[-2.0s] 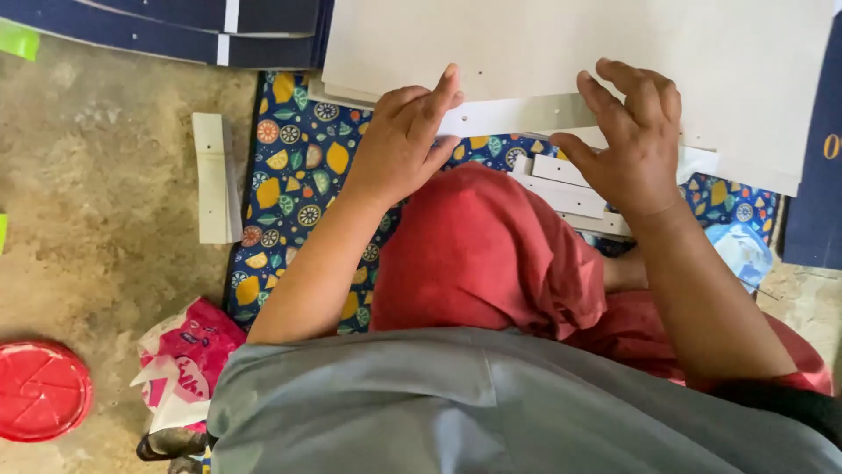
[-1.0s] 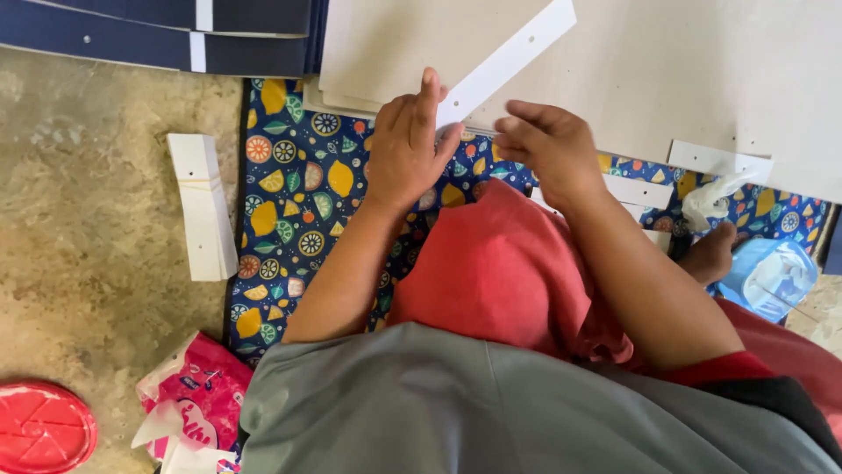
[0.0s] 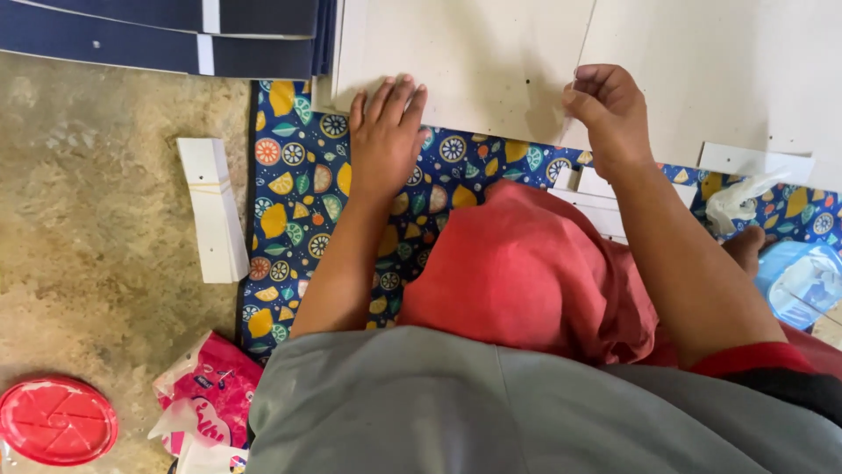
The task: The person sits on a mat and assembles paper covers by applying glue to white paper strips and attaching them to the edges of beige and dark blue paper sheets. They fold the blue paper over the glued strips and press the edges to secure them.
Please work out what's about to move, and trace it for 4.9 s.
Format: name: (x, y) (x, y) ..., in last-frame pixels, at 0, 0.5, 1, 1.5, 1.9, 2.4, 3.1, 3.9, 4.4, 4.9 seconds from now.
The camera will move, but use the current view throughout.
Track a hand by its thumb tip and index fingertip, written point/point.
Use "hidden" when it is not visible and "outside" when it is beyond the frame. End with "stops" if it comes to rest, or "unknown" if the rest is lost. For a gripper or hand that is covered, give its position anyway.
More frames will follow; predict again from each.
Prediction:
white paper strip with two holes: (576, 66) (589, 78) (568, 65) (440, 77) (443, 84) (476, 91) (461, 120) (459, 121) stops
large beige and navy POLO paper sheet: (605, 53) (619, 68) (627, 58) (600, 61) (600, 60) (607, 63) stops
left hand: (424, 130)/(421, 87) (434, 124)/(435, 121) (428, 123)/(421, 127) (431, 131)/(427, 107) (435, 128)/(433, 114) (411, 143)/(367, 117) (412, 122)/(346, 118) (406, 119)/(348, 115) stops
right hand: (574, 97)/(579, 76) (583, 119)/(589, 96) (563, 105)/(567, 80) (458, 110)/(448, 95) (458, 116)/(446, 96) (510, 124)/(513, 94) (494, 138)/(490, 106) (491, 142)/(492, 105) (503, 142)/(504, 108) (501, 143)/(501, 114)

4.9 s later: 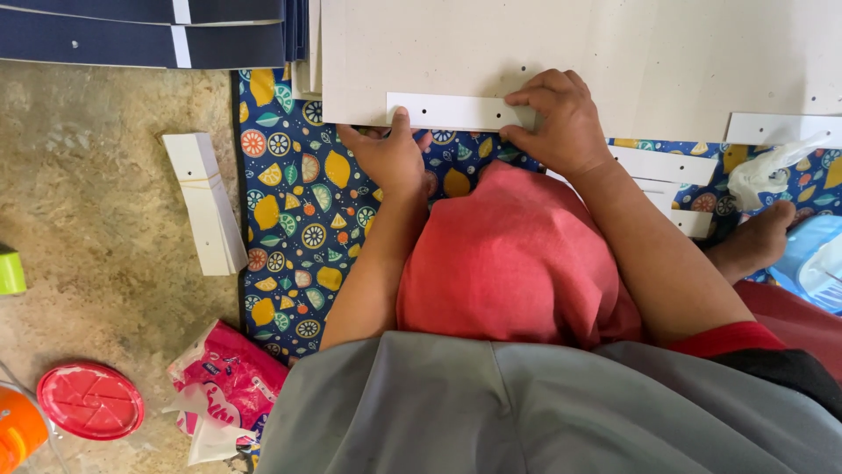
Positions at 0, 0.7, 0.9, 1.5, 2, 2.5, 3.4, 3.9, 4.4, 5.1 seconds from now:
crumpled white tissue: (760, 175) (760, 175) (760, 175) (760, 175) (760, 175) (760, 175) (774, 172) (492, 96) (433, 111) (504, 105)
left hand: (399, 114)/(343, 109) (400, 114)/(343, 109) (398, 113)/(341, 109) (399, 113)/(349, 108) (376, 121)/(301, 118) (427, 115)/(429, 107) (437, 130)/(440, 101) (438, 132)/(441, 106) (424, 128)/(419, 95) (436, 133)/(407, 78)
right hand: (511, 134)/(510, 103) (509, 134)/(510, 102) (509, 134)/(510, 102) (511, 134)/(510, 105) (513, 129)/(511, 101) (505, 131)/(503, 103) (775, 168)/(787, 154) (504, 121)/(486, 115) (451, 115)/(446, 109) (502, 123)/(493, 121)

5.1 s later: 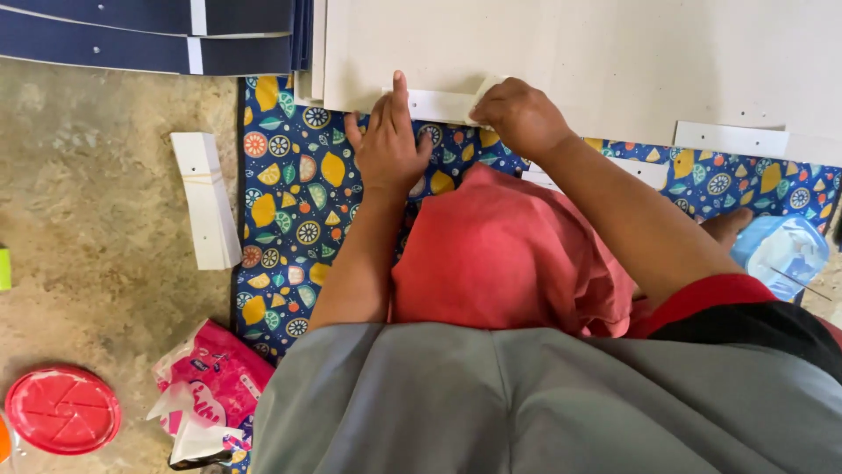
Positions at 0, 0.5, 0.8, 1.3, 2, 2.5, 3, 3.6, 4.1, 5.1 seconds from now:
white paper strip with two holes: (447, 107) (447, 107) (447, 107) (447, 107) (555, 122) outside (487, 24) (485, 55) stops
large beige and navy POLO paper sheet: (592, 59) (592, 59) (592, 59) (592, 59) (719, 38) outside outside outside outside outside
crumpled white tissue: (484, 96) (445, 90) (527, 163) (533, 173) stops
left hand: (423, 130)/(397, 76) (422, 126)/(397, 74) (423, 126)/(401, 68) (359, 101)/(329, 102) (514, 45)/(511, 50) outside outside (752, 80)/(754, 64) (710, 106)/(751, 68) (709, 141)/(751, 100)
right hand: (482, 115)/(475, 114) (445, 113)/(436, 112) (523, 157)/(525, 152) (607, 169)/(610, 158) (555, 171)/(576, 122) (800, 139)/(810, 122) (805, 132)/(812, 131) (734, 113)/(729, 110) (744, 114)/(781, 71) (756, 144)/(755, 131)

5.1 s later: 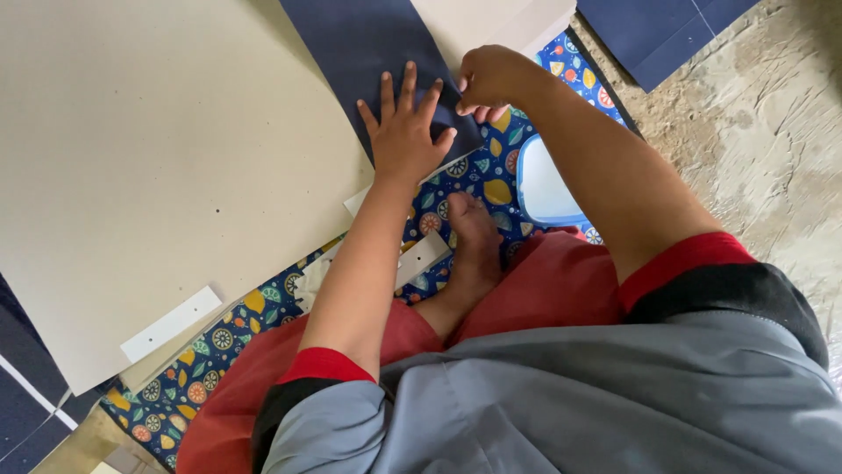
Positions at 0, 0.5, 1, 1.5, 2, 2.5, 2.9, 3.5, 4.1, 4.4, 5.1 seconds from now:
white paper strip with two holes: (171, 324) (191, 329) (129, 232) hidden hidden hidden hidden hidden hidden hidden hidden
large beige and navy POLO paper sheet: (204, 145) (221, 148) (231, 88) (245, 104) (296, 166) (341, 139) (344, 133) (336, 136) (343, 136) (323, 155) (296, 177)
left hand: (448, 133)/(435, 85) (486, 158)/(455, 87) (449, 174)/(472, 103) (320, 218)/(344, 191) (229, 281)/(247, 251) (240, 289)/(225, 267) (278, 291)/(225, 268) (289, 300)/(243, 271) (295, 292)/(259, 266) (291, 298)/(256, 272) (282, 302)/(250, 278)
right hand: (464, 114)/(463, 100) (479, 101)/(480, 95) (495, 118)/(493, 111) (435, 123)/(403, 87) (335, 208)/(307, 189) (290, 242)/(270, 230) (285, 257)/(268, 224) (280, 290)/(267, 245) (285, 282)/(272, 233) (290, 277)/(268, 237) (346, 171)/(341, 142)

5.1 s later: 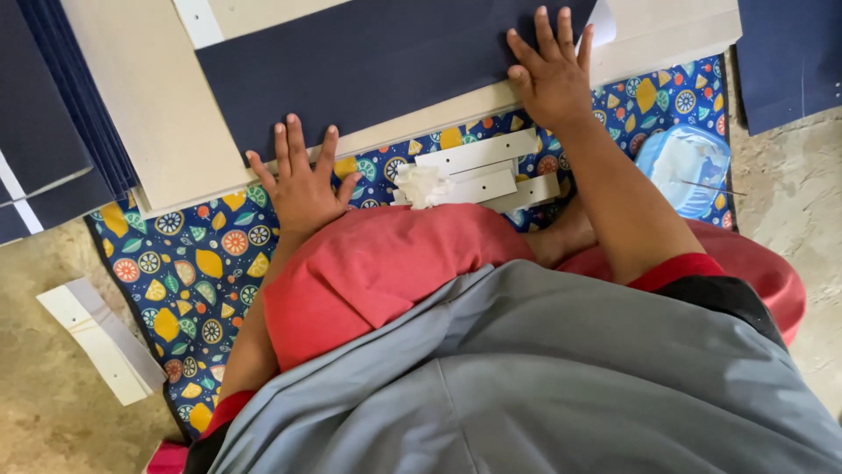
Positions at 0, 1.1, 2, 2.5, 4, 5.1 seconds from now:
white paper strip with two holes: hidden hidden (423, 53) (474, 58) (521, 65) (476, 28)
large beige and navy POLO paper sheet: (382, 39) (462, 26) (598, 136) (611, 125) (635, 138) (632, 127)
left hand: (358, 168)/(332, 125) (323, 145)/(322, 132) (618, 174)/(621, 163) (604, 176)/(609, 178) (609, 193)/(609, 191) (660, 189)/(661, 195)
right hand: (509, 61)/(511, 27) (558, 85)/(579, 53) (681, 173)/(696, 169) (758, 158)/(791, 118) (748, 178)/(758, 173) unknown

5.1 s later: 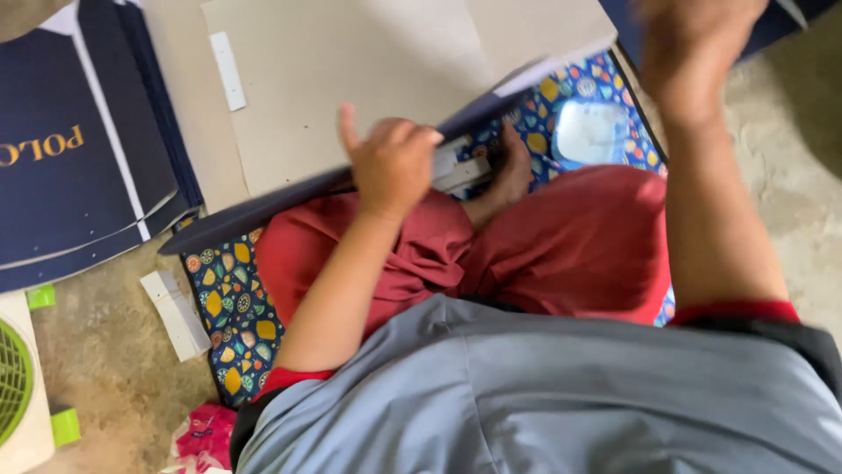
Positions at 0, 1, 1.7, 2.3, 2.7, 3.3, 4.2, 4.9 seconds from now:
white paper strip with two holes: (228, 71) (214, 126) (221, 126) (211, 135) (188, 146) (214, 120) (70, 187) hidden
large beige and navy POLO paper sheet: (375, 99) (364, 105) (377, 97) (362, 106) (342, 114) (358, 85) (250, 106) (364, 40)
left hand: (431, 132)/(436, 136) (318, 180)/(314, 181) (285, 191)/(250, 164) (295, 188)/(279, 182) (341, 186)/(331, 177) (240, 153)/(246, 153) (147, 196)/(128, 186) (403, 168)/(389, 117)

